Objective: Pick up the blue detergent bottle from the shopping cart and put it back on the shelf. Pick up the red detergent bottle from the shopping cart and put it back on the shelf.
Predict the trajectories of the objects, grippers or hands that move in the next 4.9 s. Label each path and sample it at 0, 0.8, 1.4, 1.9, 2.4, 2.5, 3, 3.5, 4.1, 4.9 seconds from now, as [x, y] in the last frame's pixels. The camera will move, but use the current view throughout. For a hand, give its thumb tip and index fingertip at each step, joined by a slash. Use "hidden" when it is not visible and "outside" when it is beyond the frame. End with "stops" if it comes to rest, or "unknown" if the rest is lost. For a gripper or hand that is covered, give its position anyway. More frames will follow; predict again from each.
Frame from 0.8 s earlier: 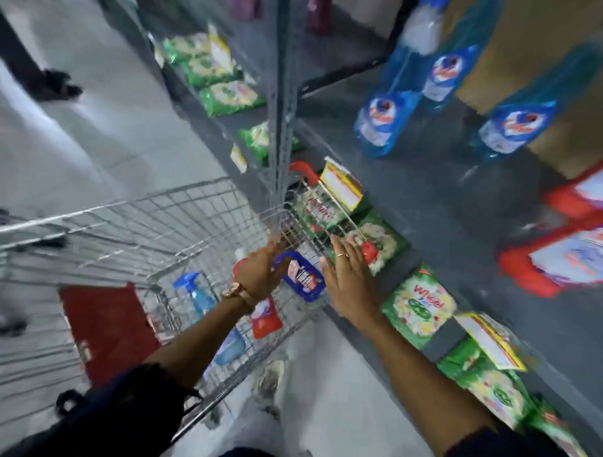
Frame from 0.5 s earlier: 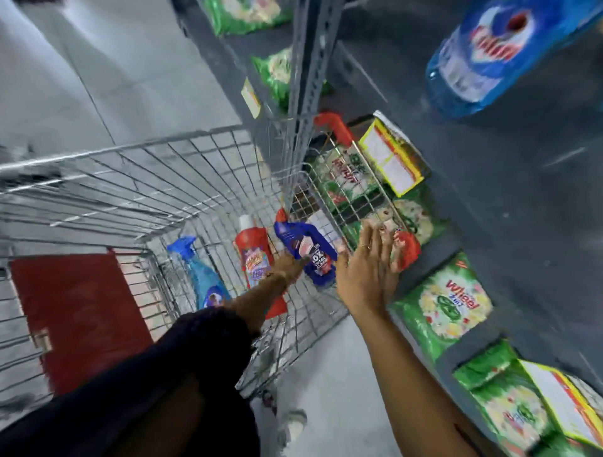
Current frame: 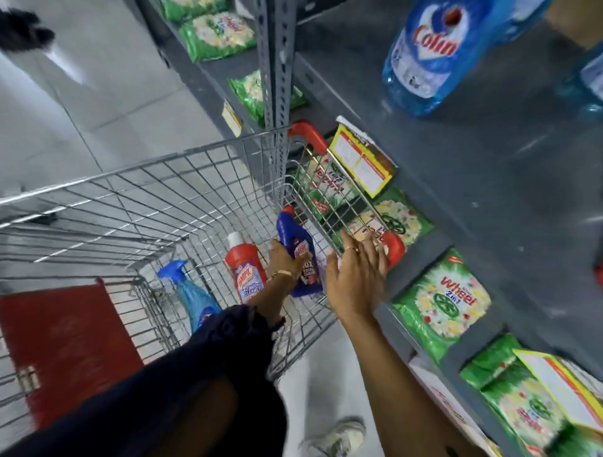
dark blue Harpic detergent bottle: [299, 254] outside outside outside outside stops
red Harpic bottle with white cap: [248, 275] [248, 275] [248, 275] [248, 275] [248, 275] [248, 275] [248, 275] [254, 284] [334, 278] outside
left hand: [309, 254]/[284, 249] outside outside outside outside outside [236, 294]/[231, 302] [261, 290]/[246, 293] [338, 349]/[328, 284] outside
right hand: [333, 251]/[347, 229] outside outside outside outside outside [301, 268]/[311, 249] [296, 271]/[307, 255] [390, 365]/[350, 322] outside

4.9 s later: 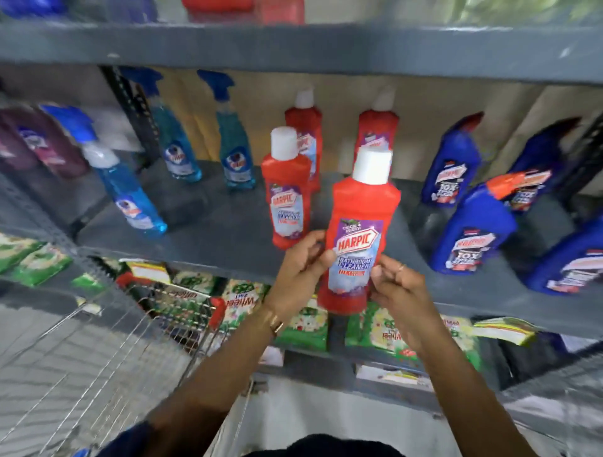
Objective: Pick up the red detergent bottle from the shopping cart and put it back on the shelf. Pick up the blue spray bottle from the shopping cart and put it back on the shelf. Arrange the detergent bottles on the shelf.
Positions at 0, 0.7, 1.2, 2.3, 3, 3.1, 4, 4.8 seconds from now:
red Harpic bottle with white cap: [358, 239] [377, 207] [370, 235] stops
blue Colin spray bottle: outside outside outside [86, 412] [175, 248] [183, 226] [201, 185] [196, 189]
left hand: [334, 254]/[341, 240] [354, 228]/[353, 211] [119, 409]/[121, 409] [90, 431]/[83, 431] [156, 280]/[161, 263] [167, 257]/[170, 240] [189, 211]/[188, 195] [305, 317]/[308, 287]
right hand: [370, 271]/[357, 255] [391, 238]/[395, 223] [145, 367]/[145, 372] [111, 400]/[123, 389] [200, 281]/[188, 271] [205, 259]/[195, 249] [220, 214]/[226, 202] [330, 247]/[395, 243]

